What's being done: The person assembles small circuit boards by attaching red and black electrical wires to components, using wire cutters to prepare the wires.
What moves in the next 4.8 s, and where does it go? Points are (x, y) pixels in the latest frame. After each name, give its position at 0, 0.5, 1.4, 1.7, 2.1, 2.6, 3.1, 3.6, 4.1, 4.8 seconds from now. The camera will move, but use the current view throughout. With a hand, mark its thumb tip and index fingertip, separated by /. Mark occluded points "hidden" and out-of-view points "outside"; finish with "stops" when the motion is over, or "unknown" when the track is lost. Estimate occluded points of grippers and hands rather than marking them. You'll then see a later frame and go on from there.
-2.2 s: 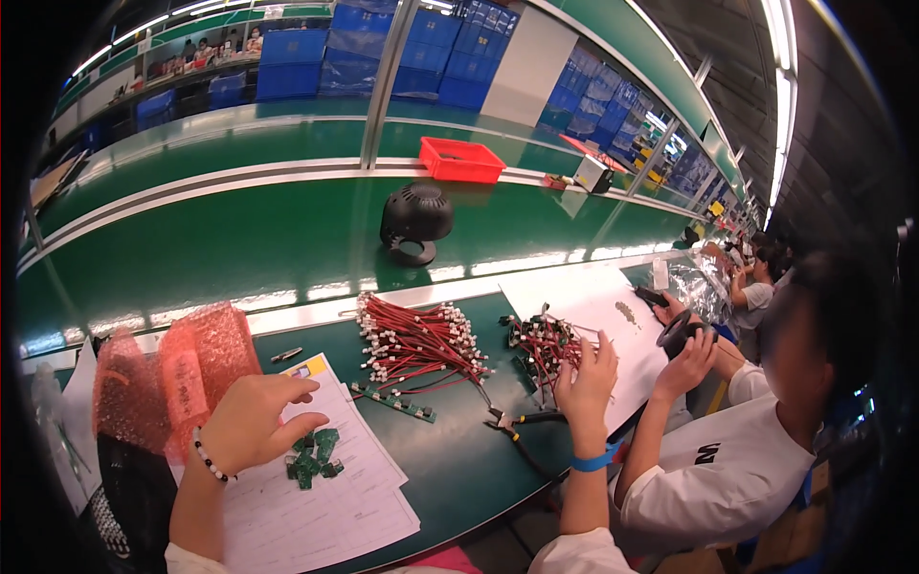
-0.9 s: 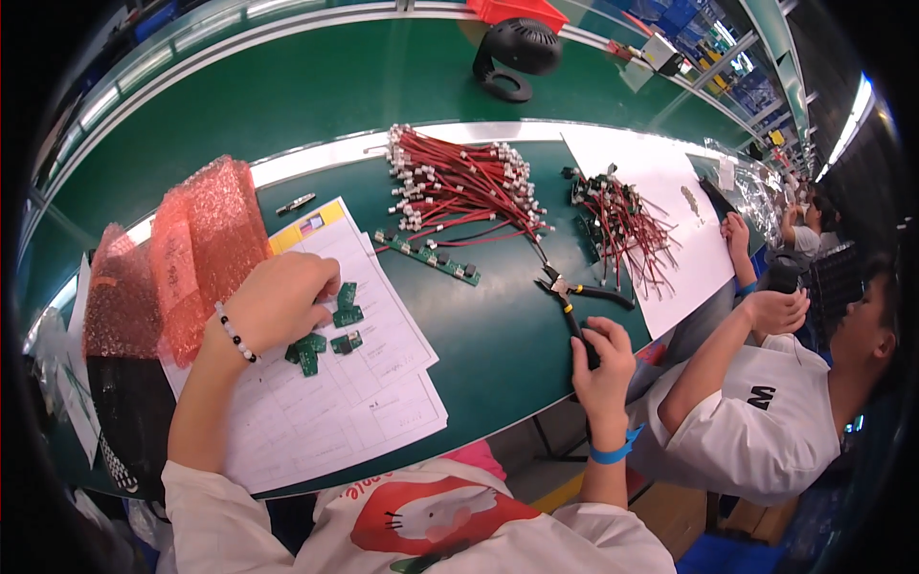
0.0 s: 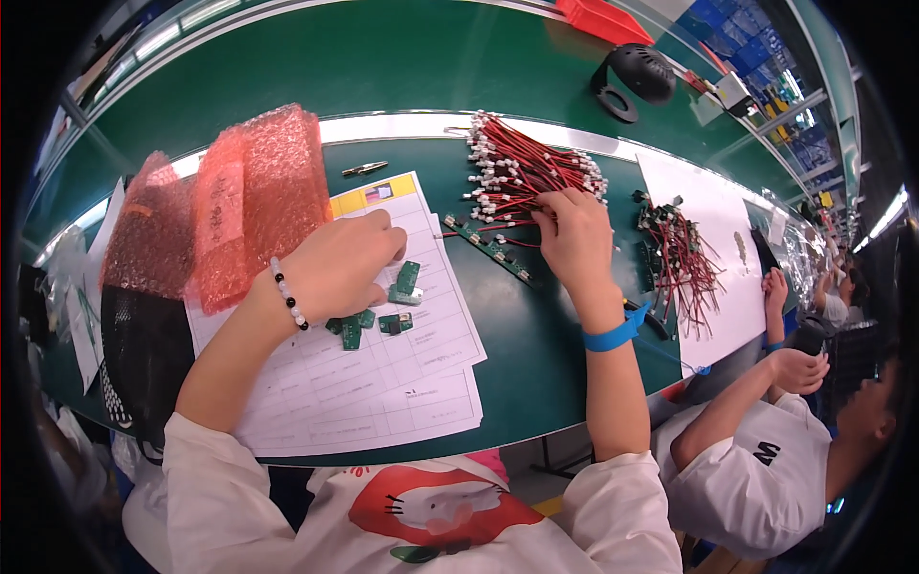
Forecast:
red and black wire with white connectors: hidden (561, 226) (546, 273) (555, 287) (557, 271) (511, 263) (494, 273) (500, 279) (501, 284) (501, 275)
small green circuit board: (408, 276) (408, 276) hidden hidden hidden (412, 274) (453, 258) (488, 252) (489, 256) (487, 245)
left hand: (374, 292)/(388, 260) (393, 278)/(409, 236) (426, 259)/(427, 260) (429, 260)/(434, 253) (428, 256)/(428, 252) (400, 285)/(410, 265) (458, 255)/(459, 242) (464, 276)/(492, 231) (461, 291)/(494, 238) (461, 267)/(488, 223)
right hand: (545, 213)/(542, 202) (561, 215)/(564, 213) (452, 278)/(458, 269) (453, 272)/(455, 267) (461, 275)/(463, 270) (497, 258)/(497, 254) (486, 274)/(489, 271) (490, 279)/(493, 280) (497, 281)/(505, 285) (497, 271)/(497, 261)

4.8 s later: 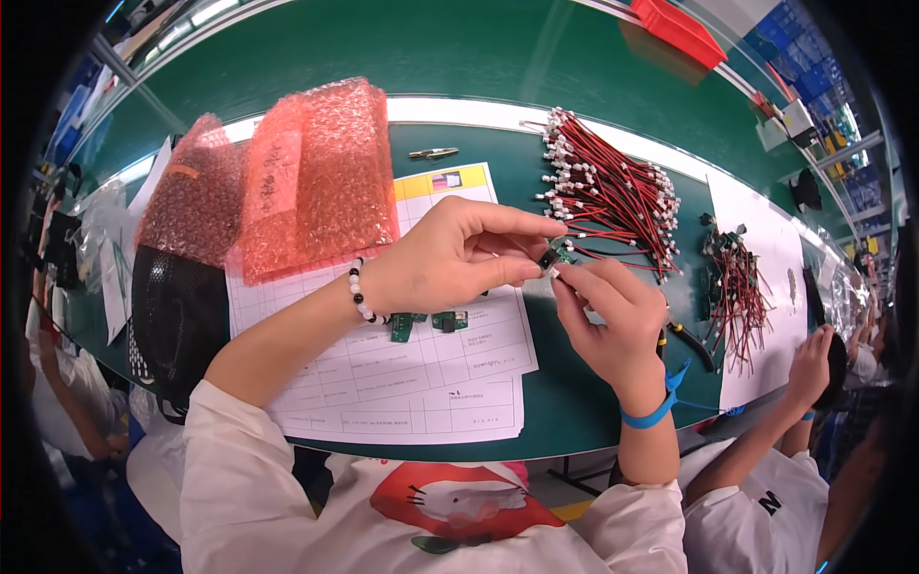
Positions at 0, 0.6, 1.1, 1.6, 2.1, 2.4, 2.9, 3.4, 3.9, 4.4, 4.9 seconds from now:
red and black wire with white connectors: (566, 287) (596, 387) (596, 387) (602, 352) (566, 287) (563, 290) (545, 286) (589, 284) (578, 279) (606, 299) (577, 318)
small green circuit board: (556, 254) (557, 266) (555, 270) (554, 243) (557, 260) (560, 267) (532, 259) (542, 249) (472, 283) (533, 212) (542, 211)
left hand: (526, 274)/(560, 231) (522, 283)/(547, 256) (529, 285)/(547, 267) (532, 255)/(549, 232) (533, 275)/(551, 249) (534, 283)/(546, 258) (515, 271)/(528, 254) (531, 254)/(545, 249) (442, 295)/(459, 288) (542, 228)/(527, 200) (545, 226)/(540, 195)
right hand: (561, 282)/(564, 273) (559, 289)/(553, 294) (556, 295)/(546, 304) (569, 282)/(563, 283) (559, 289)/(556, 287) (560, 290)/(557, 294) (539, 279)/(535, 281) (589, 287)/(586, 293) (575, 278)/(569, 274) (579, 288)/(573, 268) (583, 311)/(573, 296)

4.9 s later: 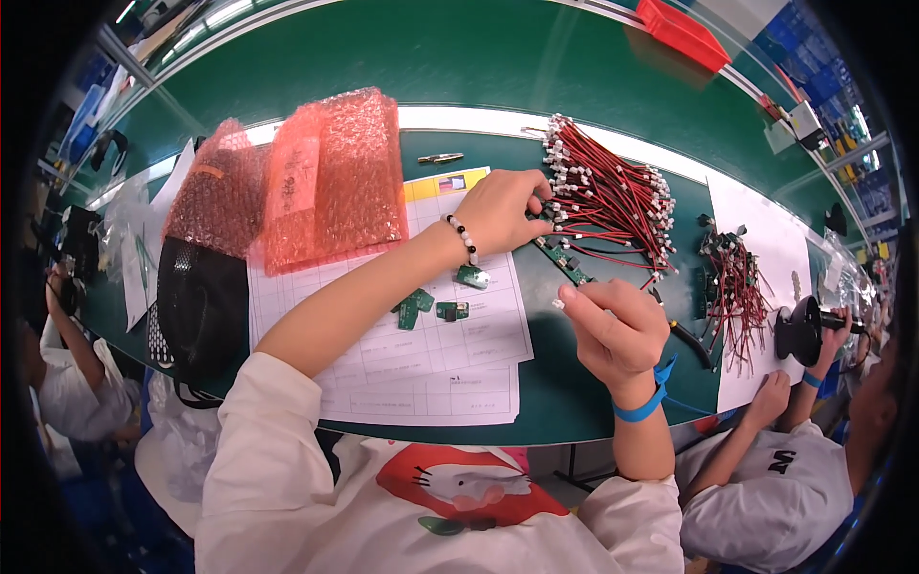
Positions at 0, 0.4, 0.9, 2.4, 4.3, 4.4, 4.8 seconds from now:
red and black wire with white connectors: (566, 309) (625, 244) (570, 278) (560, 293) (556, 346) (555, 344) (555, 283)
small green circuit board: (543, 212) (543, 230) (569, 248) (558, 266) (578, 297) (577, 299) (547, 258)
left hand: (545, 227)/(541, 198) (538, 226)/(540, 214) (546, 259)/(548, 246) (536, 275)/(536, 269) (546, 301)/(565, 285) (543, 303)/(562, 287) (523, 273)/(538, 254)
right hand: (574, 304)/(560, 287) (622, 252)/(621, 237) (564, 279)/(565, 275) (566, 295)/(562, 285) (572, 305)/(594, 256) (567, 307)/(590, 259) (548, 299)/(546, 267)

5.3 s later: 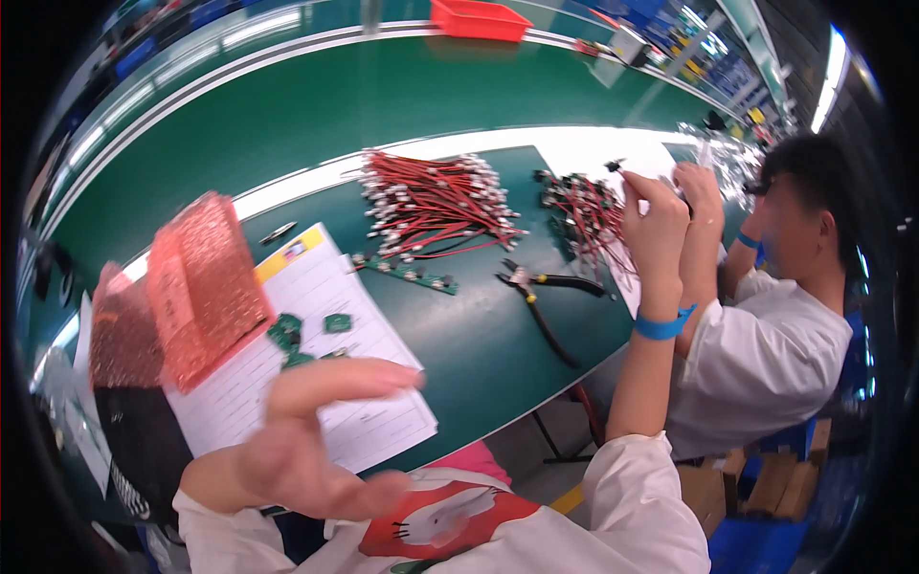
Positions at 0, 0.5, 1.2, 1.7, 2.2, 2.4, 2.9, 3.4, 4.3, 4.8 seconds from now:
red and black wire with white connectors: hidden hidden (454, 238) (443, 200) (476, 241) (483, 228) (441, 232) (426, 228) (465, 335) (475, 354)
small green circuit board: (280, 336) (280, 336) (280, 336) (280, 336) (280, 336) (303, 317) (303, 316) (320, 305) (363, 280) (367, 284)
left hand: (417, 494)/(323, 398) outside/(518, 533) outside/(461, 513) unknown
right hand: (629, 192)/(628, 181) (610, 159)/(608, 119) (458, 242)/(454, 234) (450, 219)/(440, 204) (479, 227)/(469, 215) (474, 222)/(465, 202) (441, 232)/(428, 211) (431, 233)/(418, 216) (394, 292)/(397, 292) (390, 294)/(395, 305)

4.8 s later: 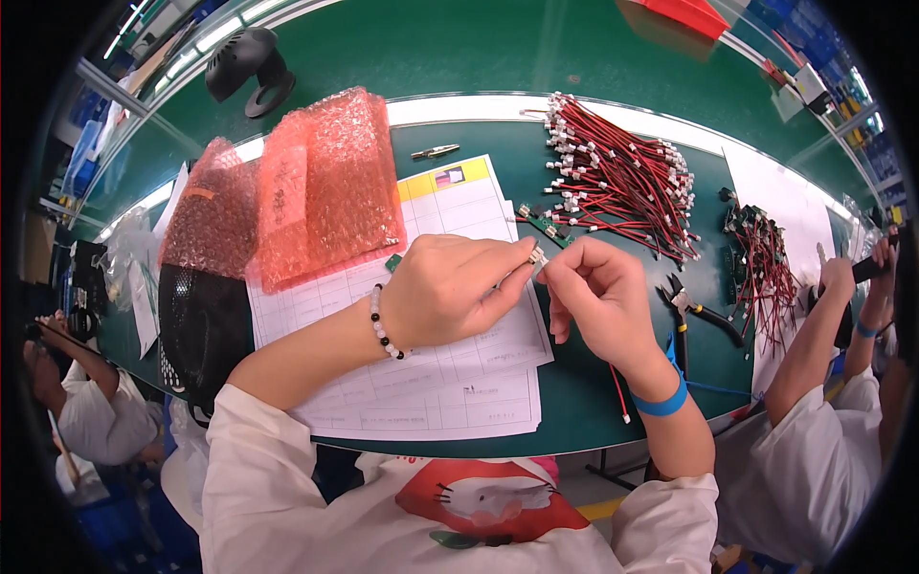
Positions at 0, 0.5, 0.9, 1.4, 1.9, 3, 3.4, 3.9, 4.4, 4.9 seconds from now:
red and black wire with white connectors: (613, 373) (597, 357) (591, 340) (581, 332) (589, 337) (556, 356) (543, 371) (540, 376) (578, 347) (602, 311)
small green circuit board: (534, 255) (527, 265) (523, 248) (545, 259) (550, 266) (528, 281) (525, 288) (528, 299) (537, 278) (606, 269)
left hand: (519, 274)/(526, 248) (503, 281)/(517, 263) (500, 263)/(518, 250) (509, 269)/(531, 253) (510, 283)/(534, 264) (504, 299)/(528, 277) (503, 304)/(526, 279) (515, 318)/(535, 291) (515, 290)/(527, 269) (515, 283)/(501, 199)
right hand: (547, 269)/(548, 283) (536, 271)/(528, 291) (541, 271)/(527, 280) (543, 291)/(537, 286) (543, 291)/(544, 297) (537, 305)/(533, 308) (545, 309)/(544, 267) (550, 318)/(547, 284) (554, 285)/(542, 253) (611, 262)/(596, 256)

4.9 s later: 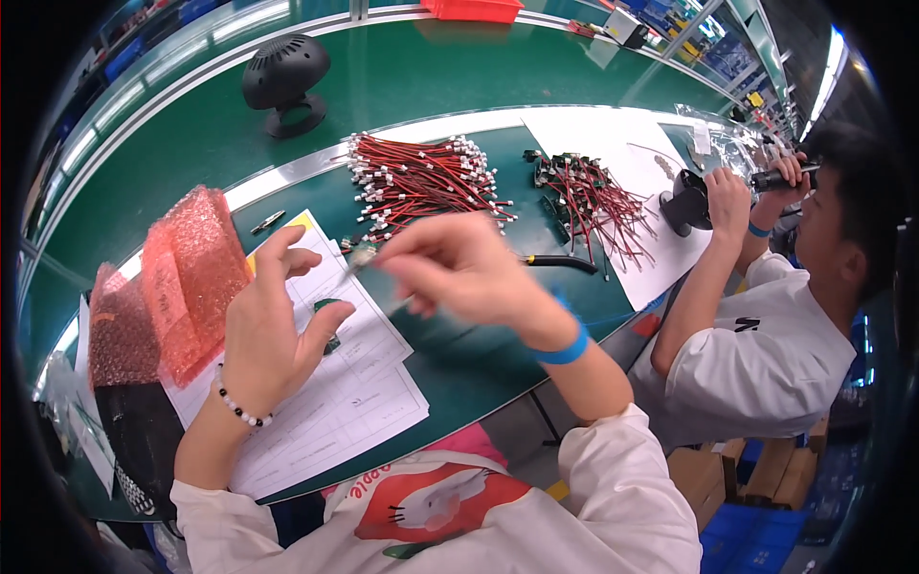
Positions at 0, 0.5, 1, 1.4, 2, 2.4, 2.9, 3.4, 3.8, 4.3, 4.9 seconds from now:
black plastic dome housing with stand: (286, 80) (287, 71) (324, 55) (393, 76) (484, 68) (498, 96) (445, 143) (417, 197) (438, 327) (421, 318) (375, 365)
left hand: (335, 302)/(298, 243) (274, 116)/(282, 47) (300, 52)/(299, 9) (355, 44)/(347, 25) (417, 93)/(415, 32) (430, 133)/(432, 114) (439, 222)/(479, 233) (348, 291)/(420, 303) (380, 365)/(291, 195) (386, 374)/(368, 312) (322, 449)/(302, 449)
right hand: (399, 254)/(388, 255) (563, 145)/(580, 110) (490, 170)/(483, 142) (483, 167)/(438, 151) (500, 176)/(490, 130) (501, 197)/(527, 131) (487, 207)/(482, 201) (511, 223)/(471, 203) (497, 259)/(464, 244) (461, 277)/(411, 274) (531, 265)/(519, 204)

